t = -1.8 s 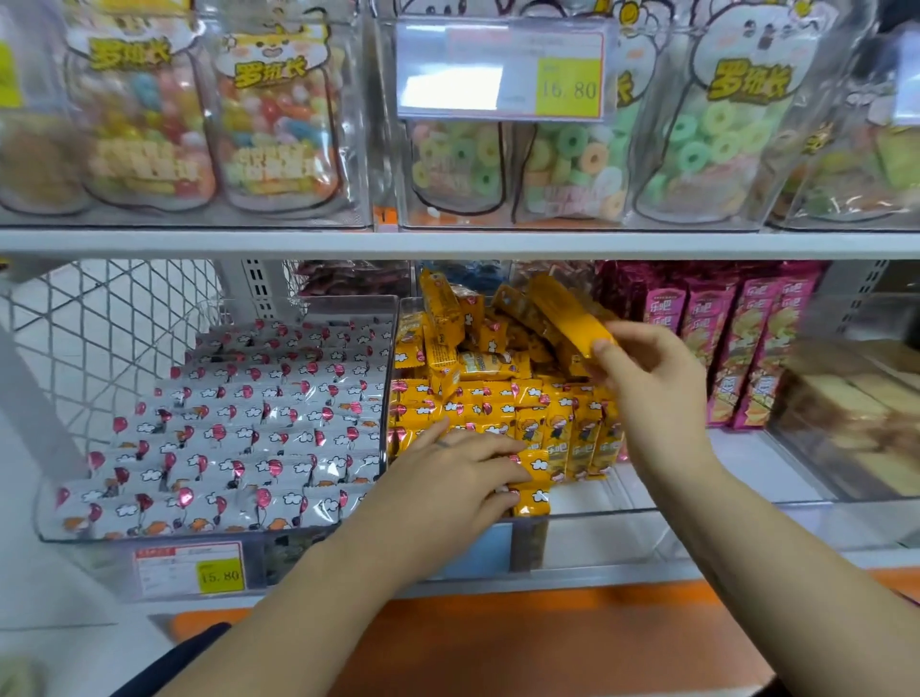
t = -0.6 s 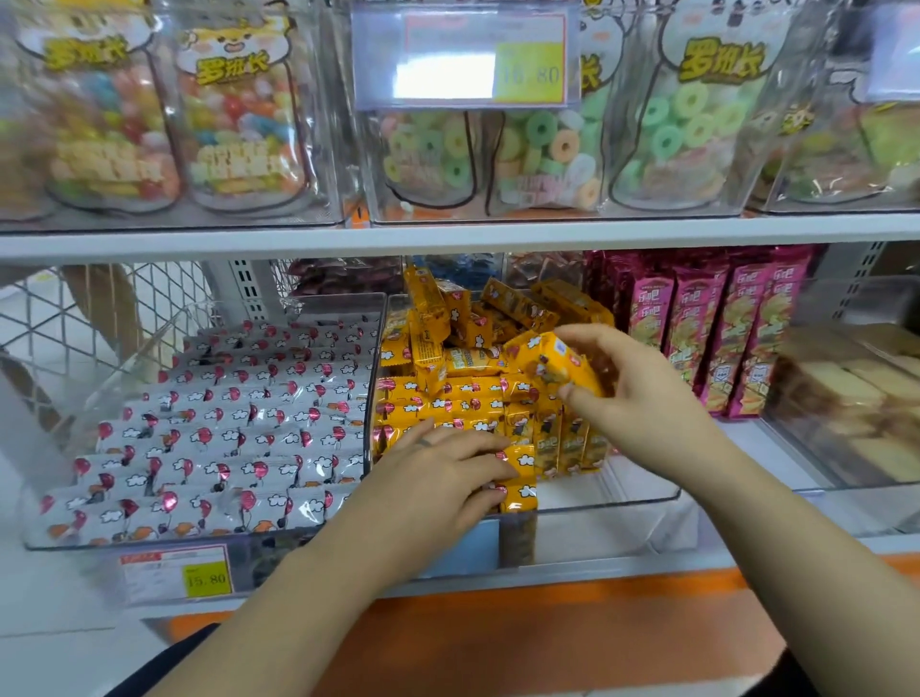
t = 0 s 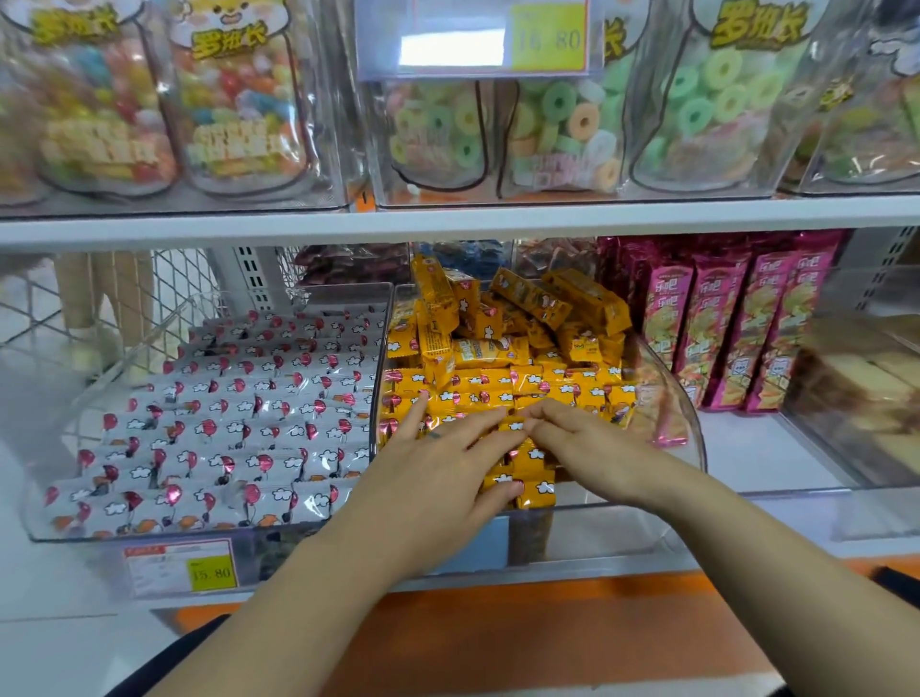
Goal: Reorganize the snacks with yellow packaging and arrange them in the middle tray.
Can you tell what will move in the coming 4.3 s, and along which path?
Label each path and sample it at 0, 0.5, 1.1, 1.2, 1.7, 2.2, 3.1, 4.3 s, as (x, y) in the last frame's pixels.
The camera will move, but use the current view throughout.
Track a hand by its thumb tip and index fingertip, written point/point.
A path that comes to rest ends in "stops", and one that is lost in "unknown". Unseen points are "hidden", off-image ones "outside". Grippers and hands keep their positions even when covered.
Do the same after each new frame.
yellow snack packet: (579, 342) (571, 338) (571, 380) (571, 378) (572, 377) (566, 488) stops
yellow snack packet: (586, 299) (586, 299) (586, 299) (586, 299) (586, 299) (586, 299) (583, 297) (577, 425)
left hand: (524, 477)/(532, 418) (526, 471)/(534, 414) (526, 471)/(533, 412) (525, 470)/(533, 413) (526, 472)/(533, 413) (546, 476)/(552, 422) (551, 472)/(563, 455) (547, 476)/(545, 474)
right hand: (516, 416)/(506, 432) (572, 374)/(560, 340) (551, 387)/(557, 350) (551, 368)/(563, 316) (543, 405)/(542, 340) (558, 483)/(541, 461) (607, 312)/(583, 284) (590, 430)/(578, 379)

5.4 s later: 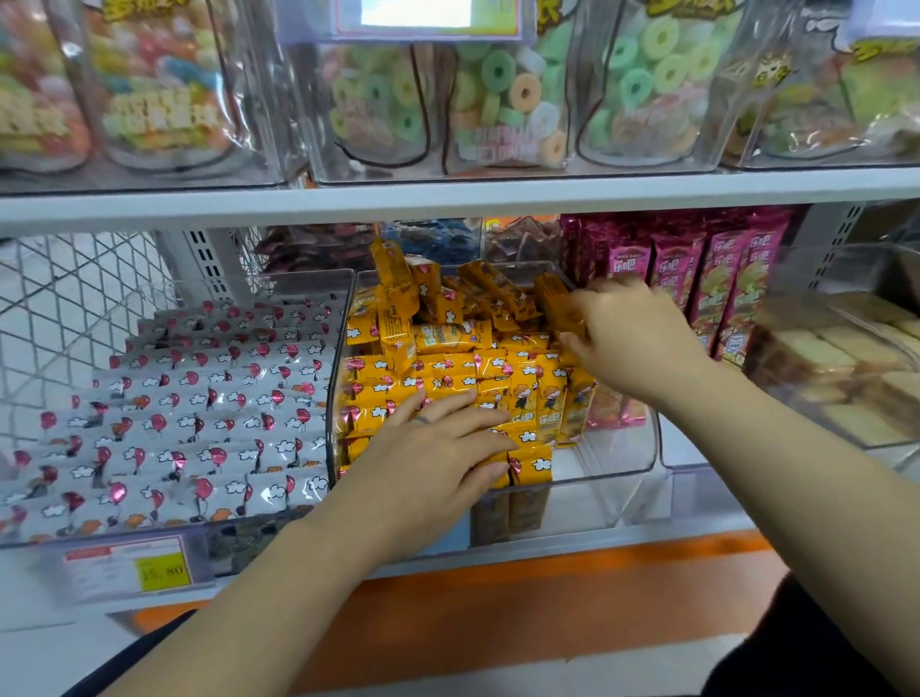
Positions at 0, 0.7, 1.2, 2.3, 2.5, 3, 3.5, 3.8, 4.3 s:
yellow snack packet: (558, 305) (522, 328) (512, 357) (520, 407) (524, 429) hidden hidden hidden hidden
yellow snack packet: (394, 276) (394, 276) (394, 276) (394, 276) (394, 276) (394, 276) (394, 276) (392, 271) (418, 314)
yellow snack packet: (395, 336) (395, 336) (395, 336) (395, 336) (395, 336) (395, 336) (397, 344) (394, 330) (398, 361)
left hand: (511, 454)/(525, 435) (502, 452)/(524, 433) (508, 453)/(523, 436) (519, 451)/(528, 398) (516, 449)/(526, 398) (507, 435)/(522, 387) (409, 352)/(405, 319) (412, 338)/(381, 306) (396, 358)/(395, 366)
right hand: (566, 324)/(565, 301) (554, 369)/(567, 360) (494, 368)/(522, 293) (505, 394)/(525, 424) (518, 403)/(519, 404) (512, 456)/(527, 456) (477, 366)/(472, 348) (418, 334)/(371, 274) (435, 317)/(458, 309)

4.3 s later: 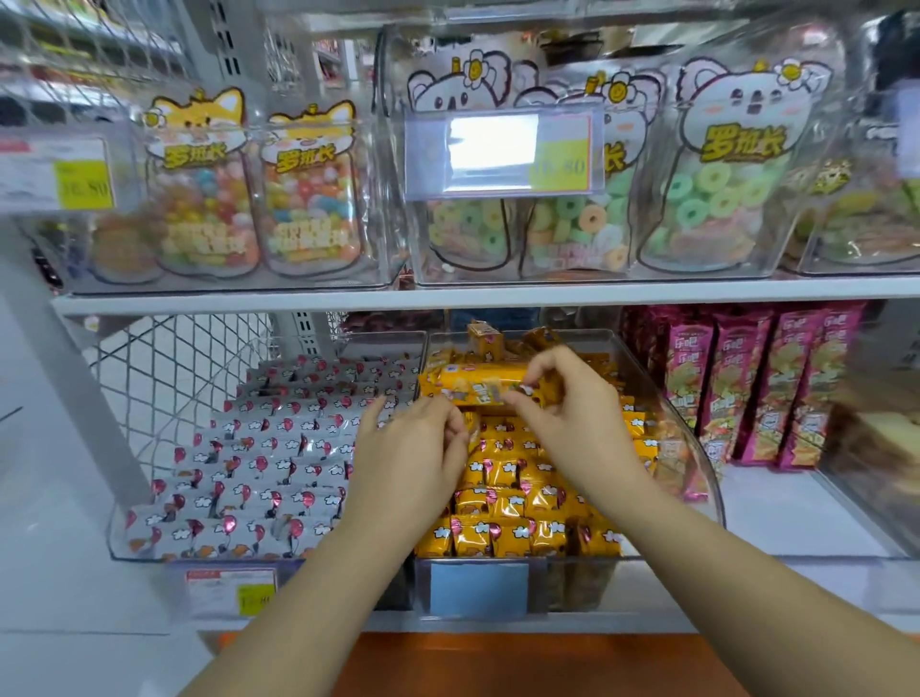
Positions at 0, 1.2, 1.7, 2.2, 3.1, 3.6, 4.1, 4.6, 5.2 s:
yellow snack packet: (486, 382) (650, 443) (681, 442) (805, 417) (752, 455) (754, 457) (780, 418) (626, 486) hidden
yellow snack packet: (466, 424) (632, 442) (679, 507) (647, 513) (645, 518) (658, 506) (646, 531) (656, 540) (656, 540)
left hand: (465, 422)/(464, 430) (605, 407)/(621, 397) (663, 426)/(675, 400) (652, 477)/(650, 459) (627, 497)/(613, 500) (655, 514)/(618, 467) (646, 541)/(648, 496) (629, 527)/(620, 508) (616, 514)/(620, 476)
right hand: (502, 389)/(525, 385) (651, 472)/(657, 438) (666, 452)/(673, 424) (815, 387)/(847, 367) (745, 416)/(758, 394) (750, 419)/(756, 391) (784, 409)/(791, 363) (610, 469)/(608, 434) (622, 418)/(600, 407)

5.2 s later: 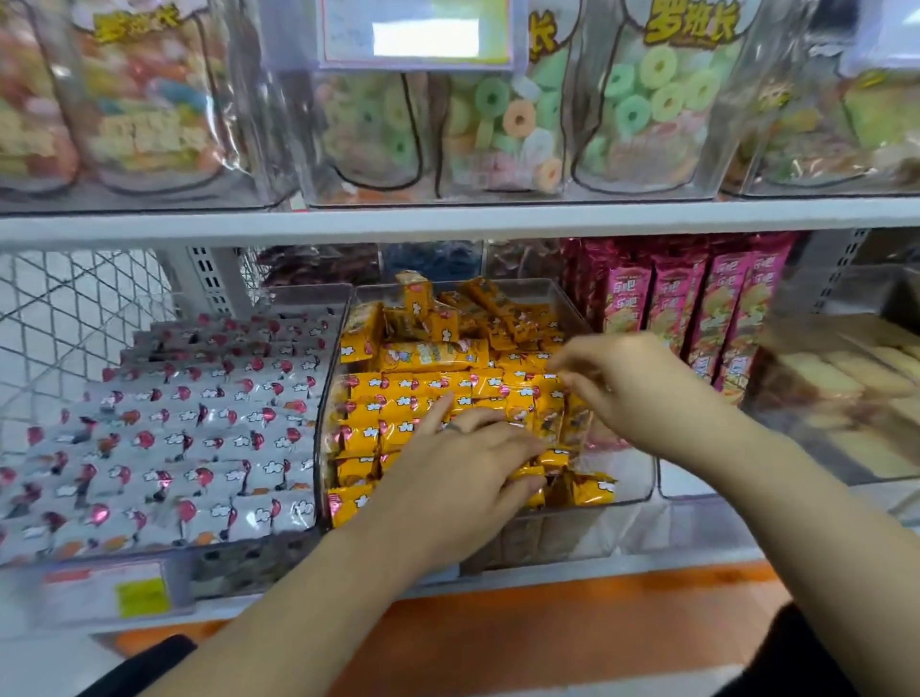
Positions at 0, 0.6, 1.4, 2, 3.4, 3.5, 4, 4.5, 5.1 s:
yellow snack packet: (585, 490) (585, 490) (585, 490) (585, 490) (585, 490) (605, 488) (562, 488) stops
yellow snack packet: (493, 302) (522, 323) (541, 366) (516, 389) hidden hidden hidden hidden hidden
yellow snack packet: (443, 325) (443, 325) (443, 325) (443, 325) (443, 325) (443, 325) (443, 325) (443, 325) (460, 350)
left hand: (551, 467)/(556, 427) (546, 473)/(549, 444) (545, 471)/(553, 435) (548, 465)/(542, 430) (541, 463)/(546, 448) (539, 460)/(541, 443) (522, 454)/(529, 441) (480, 412)/(490, 399) (456, 339)/(454, 292)
right hand: (558, 366)/(537, 356) (536, 332)/(530, 322) (538, 412)/(550, 370) (525, 395)/(512, 332) (594, 469)/(586, 454) (601, 480)/(595, 465) (545, 446)/(542, 452) (528, 473)/(540, 452) (569, 428)/(562, 439)

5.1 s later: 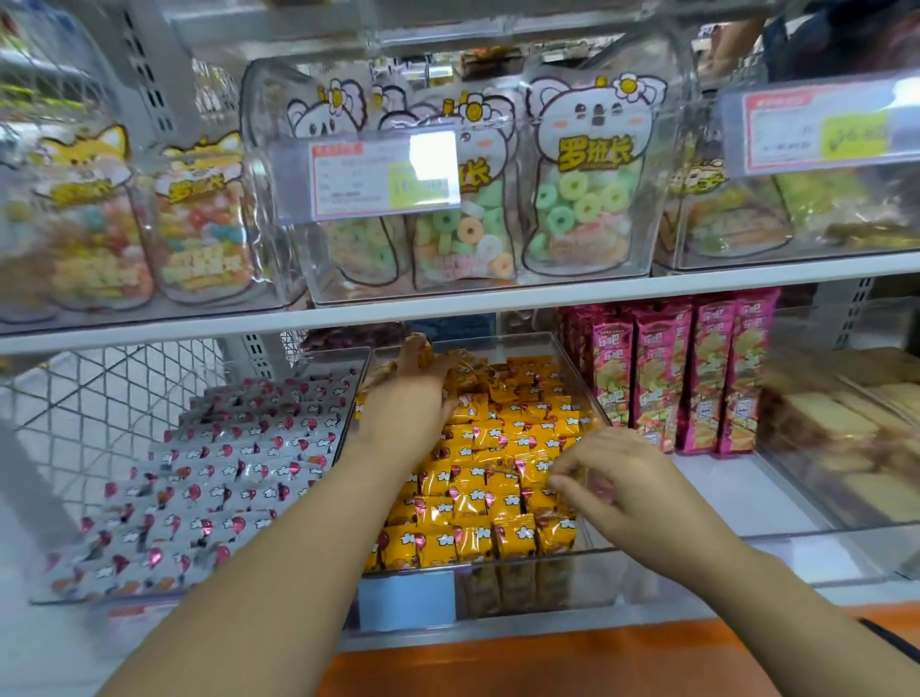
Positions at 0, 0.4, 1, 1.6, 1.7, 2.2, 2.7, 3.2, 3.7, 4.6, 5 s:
yellow snack packet: (417, 355) (463, 393) (494, 409) (530, 423) (539, 423) (512, 416) (566, 423) (551, 462) (534, 470) hidden hidden
yellow snack packet: (454, 407) (466, 427) (596, 408) (596, 431) (598, 429) (651, 399) (614, 447) (579, 495) (569, 494) (596, 510) (596, 510)
yellow snack packet: (436, 410) (436, 410) (436, 410) (436, 410) (436, 410) (436, 410) (436, 410) (436, 410) (436, 410) (518, 428) (578, 424)
left hand: (458, 395)/(455, 353) (463, 475)/(480, 419) (490, 421)/(490, 396) (505, 418)/(516, 437) (519, 425)/(524, 439) (490, 433)/(481, 409) (581, 421)/(572, 387) (556, 448)/(559, 447) (523, 435)/(540, 423) (494, 441)/(504, 403) (569, 435)/(552, 343)
right hand: (547, 477)/(548, 487) (543, 468)/(531, 437) (580, 421)/(594, 373) (599, 413)/(594, 396) (605, 420)/(593, 402) (638, 396)/(661, 375) (600, 460)/(595, 408) (583, 540)/(590, 492) (558, 506)/(578, 496) (586, 433)/(583, 419) (591, 453)/(597, 397)

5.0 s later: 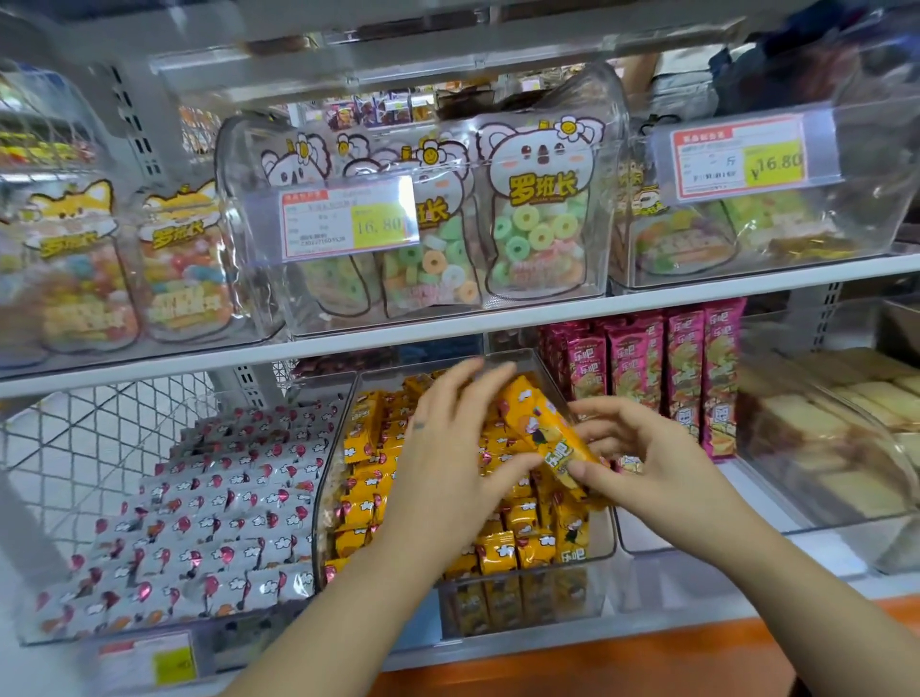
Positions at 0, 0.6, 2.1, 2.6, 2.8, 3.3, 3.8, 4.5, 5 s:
yellow snack packet: (549, 438) (589, 493) (562, 503) (562, 503) hidden hidden hidden hidden hidden
yellow snack packet: (460, 388) (460, 388) (460, 385) (497, 435) (499, 496) (490, 478) (515, 441) (567, 402) (562, 422)
yellow snack packet: (431, 394) (431, 394) (425, 389) (479, 432) (472, 439) (451, 459) (443, 462) (423, 453) (423, 453)
left hand: (541, 450)/(520, 362) (549, 482)/(564, 462) (476, 419)/(484, 376) (498, 442)/(510, 395) (507, 501)/(527, 443) (505, 537)/(516, 470) (485, 517)/(500, 450) (529, 483)/(541, 456) (572, 528)/(579, 501)
right hand: (565, 466)/(566, 411) (561, 503)/(564, 445) (560, 469)/(559, 480) (562, 473)/(558, 477) (546, 466)/(533, 442) (480, 445)/(487, 424) (507, 422)/(516, 369) (561, 414)/(551, 357) (552, 432)/(527, 396)

